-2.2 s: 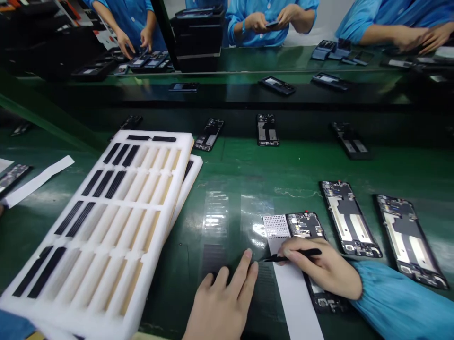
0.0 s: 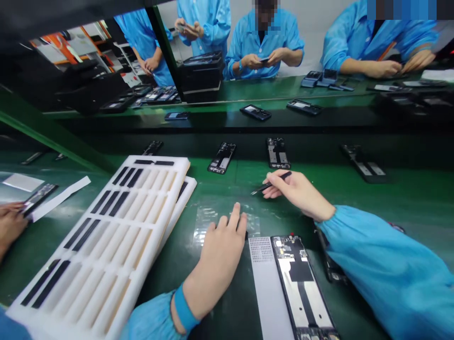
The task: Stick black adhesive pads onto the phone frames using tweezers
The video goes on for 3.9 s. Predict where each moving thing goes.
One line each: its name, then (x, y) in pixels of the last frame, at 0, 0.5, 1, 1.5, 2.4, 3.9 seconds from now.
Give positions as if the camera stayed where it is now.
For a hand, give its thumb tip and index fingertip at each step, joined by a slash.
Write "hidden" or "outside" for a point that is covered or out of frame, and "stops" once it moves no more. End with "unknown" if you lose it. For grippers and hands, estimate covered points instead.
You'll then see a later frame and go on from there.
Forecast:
black tweezers: (272, 183) (292, 264) (286, 263) (282, 263) (315, 239) hidden
left hand: (224, 237)/(243, 215) (243, 284)/(258, 272) (244, 282)/(257, 268) (243, 288)/(257, 268) (223, 297)/(254, 270) outside/(332, 332)
right hand: (265, 172)/(266, 185) (291, 268)/(280, 263) (284, 268)/(273, 263) (274, 260)/(265, 265) (307, 233)/(294, 228) outside/(354, 337)

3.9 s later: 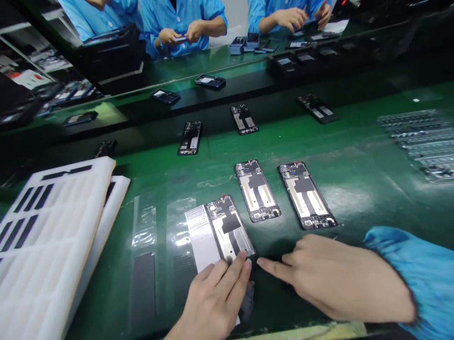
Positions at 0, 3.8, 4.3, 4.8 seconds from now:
phone frame with silver plate: (243, 119) (243, 119) (217, 143) (176, 207)

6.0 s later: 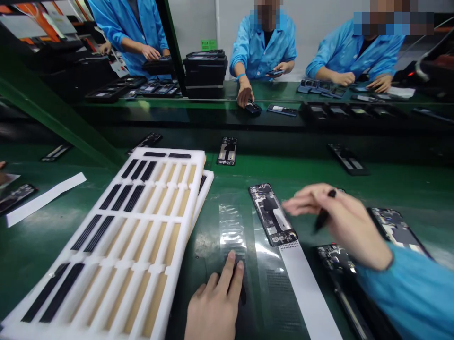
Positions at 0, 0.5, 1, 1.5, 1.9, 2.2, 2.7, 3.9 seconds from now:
black tweezers: (324, 211) (289, 207) hidden hidden hidden hidden (326, 241) hidden
phone frame with silver plate: (272, 213) (274, 213) (277, 217) (279, 228) (278, 230) (276, 230) (295, 222) (282, 225)
stack of black pads: (242, 291) (259, 229) (259, 204) (263, 216) (263, 218) (258, 236) (286, 293) (280, 263)
flat black pad: hidden hidden hidden hidden hidden hidden (309, 267) (300, 254)
left hand: (218, 295)/(239, 265) (258, 228)/(260, 220) (260, 207)/(261, 202) (266, 223)/(262, 213) (263, 224)/(263, 215) (268, 236)/(265, 228) (303, 291)/(304, 270) (294, 253)/(289, 263)
right hand: (302, 192)/(289, 203) (280, 208)/(283, 209) (286, 213)/(289, 214) (285, 211)/(288, 214) (281, 224)/(287, 216) (281, 224)/(289, 217) (322, 259)/(323, 262) (303, 245)/(311, 246)

